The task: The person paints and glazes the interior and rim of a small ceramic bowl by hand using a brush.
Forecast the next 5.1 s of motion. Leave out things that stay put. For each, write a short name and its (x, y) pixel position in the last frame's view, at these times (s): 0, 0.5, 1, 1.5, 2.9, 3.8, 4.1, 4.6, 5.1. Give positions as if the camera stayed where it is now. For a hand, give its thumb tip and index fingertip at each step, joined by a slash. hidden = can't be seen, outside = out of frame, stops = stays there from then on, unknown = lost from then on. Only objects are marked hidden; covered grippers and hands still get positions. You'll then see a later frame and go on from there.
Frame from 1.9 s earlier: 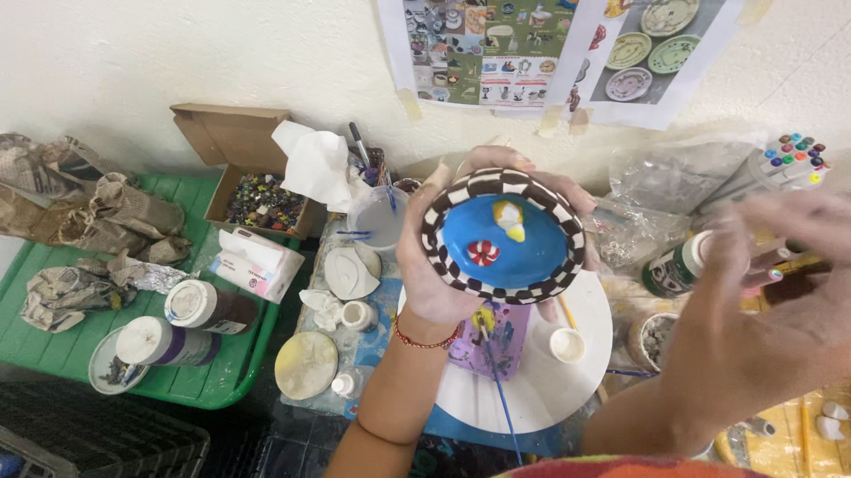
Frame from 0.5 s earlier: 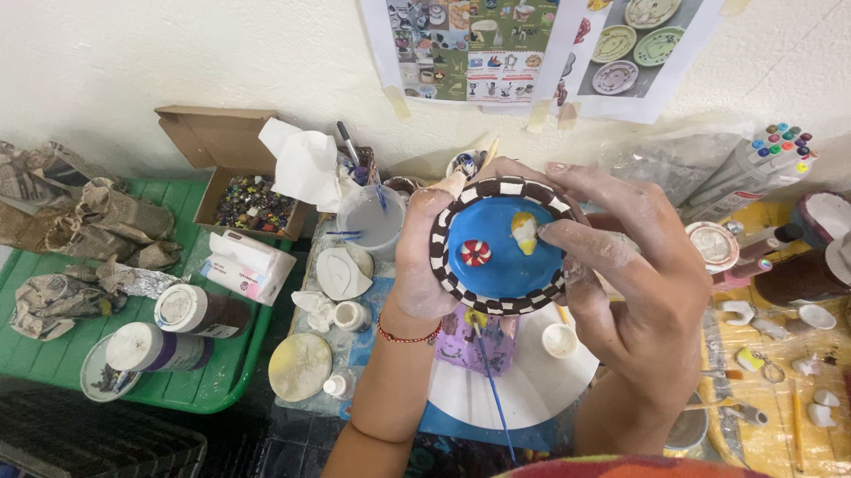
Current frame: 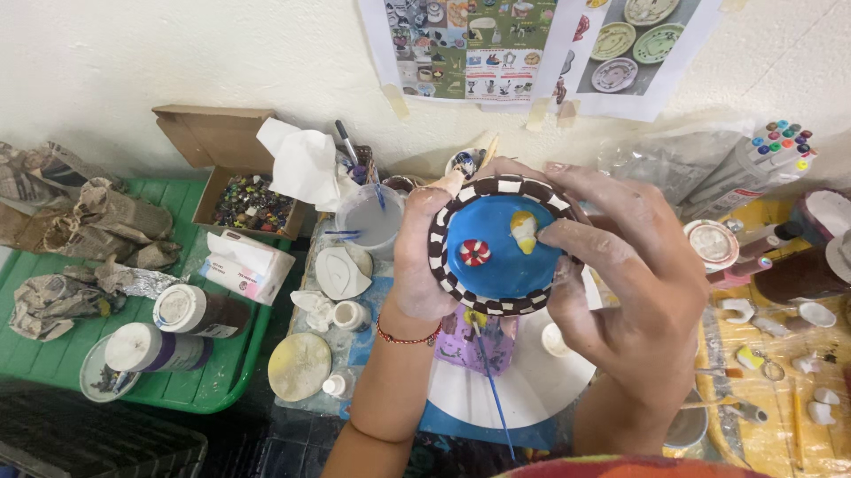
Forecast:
checkered ceramic bowl with blue interior: (503, 246) (499, 240) (500, 240) (510, 250) (500, 264) (501, 261) (496, 259) (500, 252) (492, 228)
left hand: (435, 191)/(479, 182) (426, 189)/(481, 179) (427, 190)/(489, 181) (430, 223)/(534, 199) (410, 283)/(533, 215) (393, 281)/(530, 211) (383, 264)/(526, 212) (401, 242)/(524, 204) (407, 178)/(523, 166)
right hand: (565, 263)/(553, 226) (547, 241)/(545, 214) (545, 240)/(549, 217) (526, 258)/(561, 227) (520, 263)/(554, 245) (525, 258)/(558, 239) (527, 269)/(566, 239) (530, 259)/(568, 239) (510, 258)/(536, 217)

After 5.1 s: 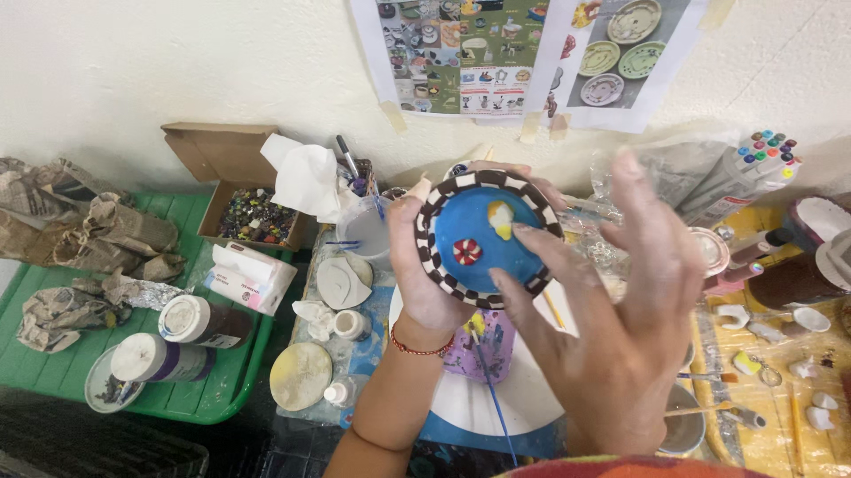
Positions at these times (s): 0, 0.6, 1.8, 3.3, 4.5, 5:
checkered ceramic bowl with blue interior: (487, 239) (483, 225) (520, 258) (496, 246) (491, 243) (487, 246)
left hand: (405, 191)/(516, 180) (408, 178)/(485, 166) (472, 302)/(539, 218) (473, 279)/(510, 194) (445, 272)/(500, 190) (433, 283)/(492, 192)
right hand: (503, 267)/(527, 228) (499, 296)/(517, 229) (542, 268)/(611, 167) (514, 258)/(534, 255) (552, 224)/(566, 224) (541, 289)/(561, 277)

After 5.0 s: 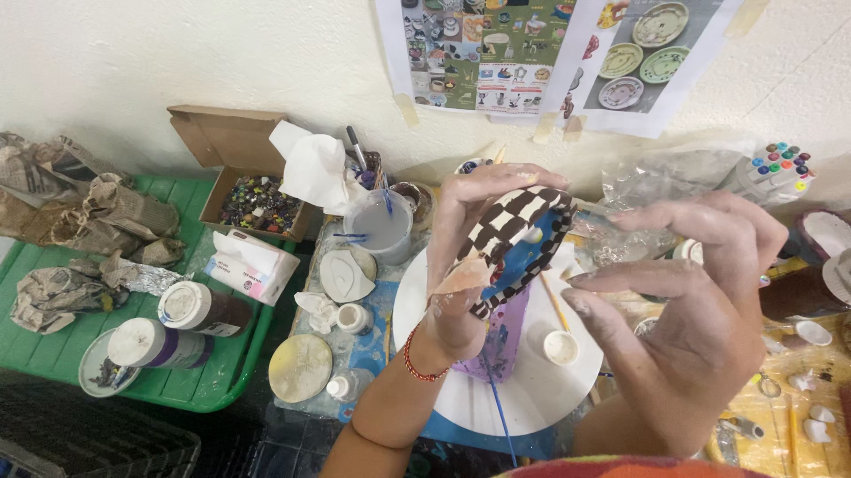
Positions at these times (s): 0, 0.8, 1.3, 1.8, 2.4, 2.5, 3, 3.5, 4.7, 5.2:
checkered ceramic bowl with blue interior: (516, 247) (523, 260) (521, 262) (522, 263) (521, 268) (521, 272) (528, 281) (520, 260) (479, 269) (483, 267)
left hand: (463, 283)/(519, 192) (485, 294)/(532, 206) (481, 296)/(532, 210) (471, 303)/(533, 215) (489, 322)/(531, 207) (501, 329)/(529, 213) (554, 347)/(535, 228) (487, 324)/(523, 210) (398, 333)/(480, 224) (423, 330)/(485, 222)
right hand: (565, 293)/(589, 282) (541, 268)/(554, 245) (534, 271)/(549, 250) (535, 271)/(547, 257) (530, 268)/(564, 249) (531, 270)/(562, 252) (542, 282)/(568, 263) (531, 269)/(557, 251) (495, 265)/(508, 262) (518, 262)/(531, 257)

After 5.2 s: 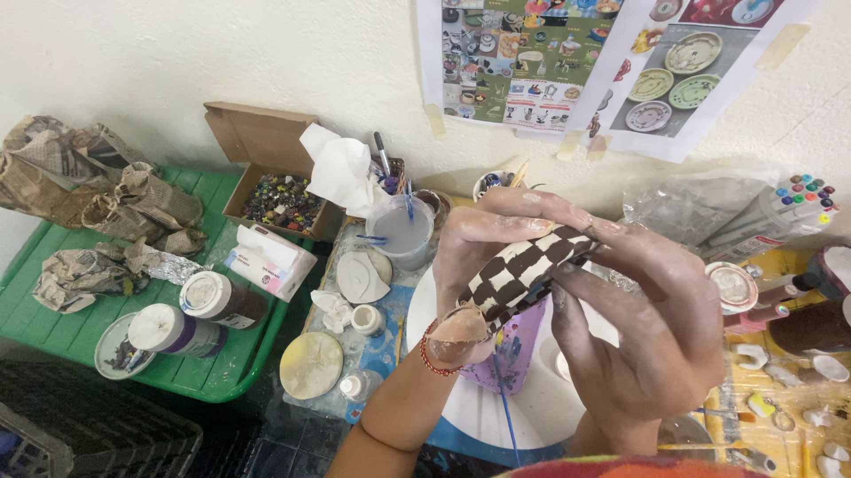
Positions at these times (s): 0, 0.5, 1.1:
left hand: (467, 331)/(529, 231) (457, 313)/(541, 224) (467, 285)/(554, 224)
right hand: (554, 273)/(571, 268) (558, 268)/(573, 271) (573, 256)/(588, 259)

